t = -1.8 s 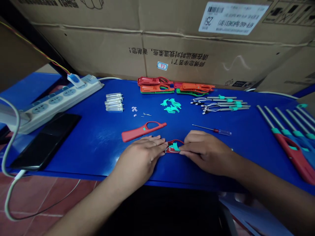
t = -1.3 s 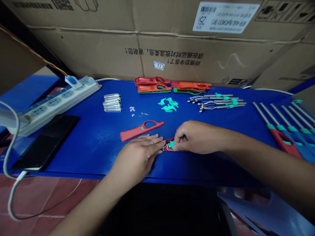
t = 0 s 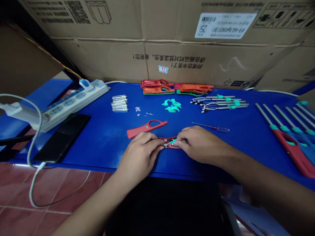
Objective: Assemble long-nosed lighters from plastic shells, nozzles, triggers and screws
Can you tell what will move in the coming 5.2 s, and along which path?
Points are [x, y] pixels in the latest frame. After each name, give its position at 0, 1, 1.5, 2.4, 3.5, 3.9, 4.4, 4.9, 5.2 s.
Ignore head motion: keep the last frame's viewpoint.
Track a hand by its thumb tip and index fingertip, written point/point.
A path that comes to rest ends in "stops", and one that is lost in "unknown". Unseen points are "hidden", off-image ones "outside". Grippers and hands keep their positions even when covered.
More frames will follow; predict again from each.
red lighter shell cover half: [146, 128] [146, 128] [146, 128] [146, 128] [146, 128] [146, 128] [148, 127] [162, 133] [169, 141]
red lighter body with trigger and metal nozzle: [170, 143] [163, 145] [165, 144] [169, 142] [170, 141] [171, 141] [169, 141] [169, 141] [173, 143]
left hand: [163, 147]/[167, 142] [162, 146]/[163, 145] [162, 146]/[163, 145] [162, 144]/[166, 141] [162, 145]/[167, 141] [160, 141]/[162, 136] [146, 133]/[144, 123] [152, 140]/[151, 133] [161, 146]/[162, 140]
right hand: [177, 142]/[181, 149] [171, 144]/[170, 145] [170, 141]/[170, 144] [177, 144]/[176, 147] [180, 139]/[179, 143] [199, 129]/[195, 131] [196, 119]/[191, 119] [187, 135]/[181, 129] [192, 144]/[189, 142]

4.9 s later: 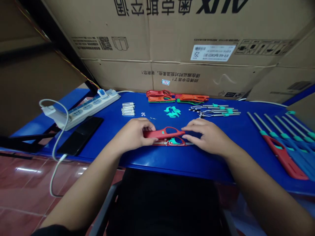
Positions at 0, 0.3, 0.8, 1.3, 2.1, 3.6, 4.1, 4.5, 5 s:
red lighter shell cover half: [163, 134] [169, 141] [169, 141] [169, 142] [168, 143] [167, 141] [167, 141] [166, 140] [165, 141]
left hand: [155, 139]/[154, 133] [162, 145]/[163, 140] [164, 147]/[164, 139] [163, 147]/[165, 139] [165, 150]/[166, 138] [155, 145]/[160, 136] [156, 146]/[159, 137] [156, 146]/[158, 137] [153, 146]/[158, 132]
right hand: [184, 136]/[180, 131] [189, 144]/[187, 143] [189, 144]/[186, 144] [184, 146]/[184, 145] [185, 149]/[183, 145] [183, 146]/[184, 145] [176, 150]/[174, 134] [170, 146]/[165, 137] [169, 147]/[164, 137]

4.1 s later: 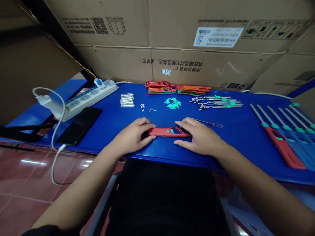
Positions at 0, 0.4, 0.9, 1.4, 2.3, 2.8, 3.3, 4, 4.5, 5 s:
red lighter shell cover half: [167, 132] [166, 131] [164, 132] [164, 132] [164, 133] [164, 134] [167, 137] stops
red lighter body with trigger and metal nozzle: [171, 134] [170, 134] [168, 134] [168, 134] [168, 136] [169, 137] [171, 139] [173, 141] [173, 142] [170, 141]
left hand: [155, 136]/[158, 128] [155, 137]/[158, 128] [152, 137]/[157, 123] [152, 138]/[156, 127] [153, 139]/[156, 130] [154, 140]/[156, 132] [177, 142]/[177, 134] [179, 146]/[174, 138] [178, 147]/[174, 140] [176, 147]/[174, 136]
right hand: [176, 141]/[174, 126] [169, 137]/[165, 129] [168, 138]/[163, 128] [168, 138]/[163, 128] [172, 138]/[165, 125] [183, 137]/[179, 135] [189, 143]/[184, 135] [187, 145]/[185, 143] [186, 147]/[181, 148] [183, 146]/[181, 144]

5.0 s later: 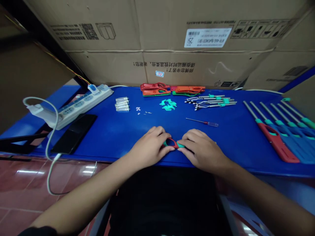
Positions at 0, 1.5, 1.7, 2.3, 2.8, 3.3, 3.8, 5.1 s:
red lighter shell cover half: [164, 142] [167, 136] [167, 136] [167, 136] [167, 136] [167, 136] [167, 136] [159, 138]
red lighter body with trigger and metal nozzle: [167, 144] [172, 138] [172, 138] [172, 138] [172, 138] [172, 138] [172, 138] [159, 140]
teal nozzle collar: [181, 146] hidden [188, 135] [188, 135] [188, 135] [188, 135] hidden hidden
small screwdriver with clear red handle: [205, 123] [205, 123] [205, 123] [197, 96] [178, 108] [174, 115] hidden [175, 117]
tiny screw: hidden hidden hidden hidden [142, 114] [148, 116] [163, 113] [155, 136]
left hand: [173, 149]/[171, 138] [153, 126]/[156, 126] [136, 114]/[136, 114] [142, 117]/[144, 119] [143, 115]/[144, 115] [147, 118]/[148, 118] [164, 110]/[163, 112] [156, 143]/[155, 135]
right hand: [180, 148]/[178, 146] [189, 133]/[186, 130] [201, 122]/[202, 119] [191, 100]/[191, 102] [178, 111]/[177, 113] [175, 116]/[175, 118] [165, 115]/[165, 114] [157, 138]/[157, 140]

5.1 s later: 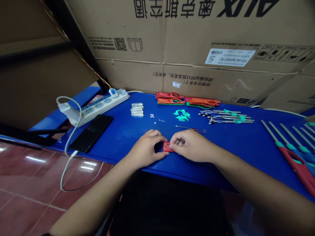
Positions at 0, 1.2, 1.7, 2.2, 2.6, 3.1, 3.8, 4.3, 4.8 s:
red lighter shell cover half: [172, 147] [182, 150] [176, 148] [176, 149] [180, 148] stops
red lighter body with trigger and metal nozzle: [172, 150] [186, 153] [178, 150] [178, 151] [184, 151] stops
small screwdriver with clear red handle: [193, 129] [193, 129] [193, 129] [193, 129] [193, 129] [199, 122] [176, 130] [175, 131] [174, 132]
right hand: [172, 148]/[171, 150] [166, 150]/[171, 146] [172, 148]/[167, 146] [173, 155]/[167, 149] [185, 139]/[180, 134] [201, 123]/[200, 119] [179, 125]/[176, 120] [176, 128]/[173, 123] [177, 129]/[173, 124]

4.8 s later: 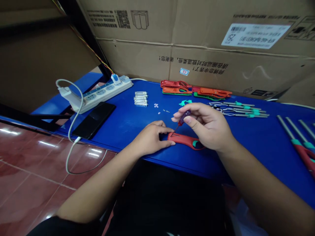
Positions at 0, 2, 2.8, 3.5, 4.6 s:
small screwdriver with clear red handle: [181, 122] [168, 130] [169, 131] [172, 130] [174, 130]
right hand: [184, 119]/[181, 112] [176, 133]/[166, 128] [176, 134]/[171, 131] [171, 129]/[177, 120] [184, 133]/[175, 129]

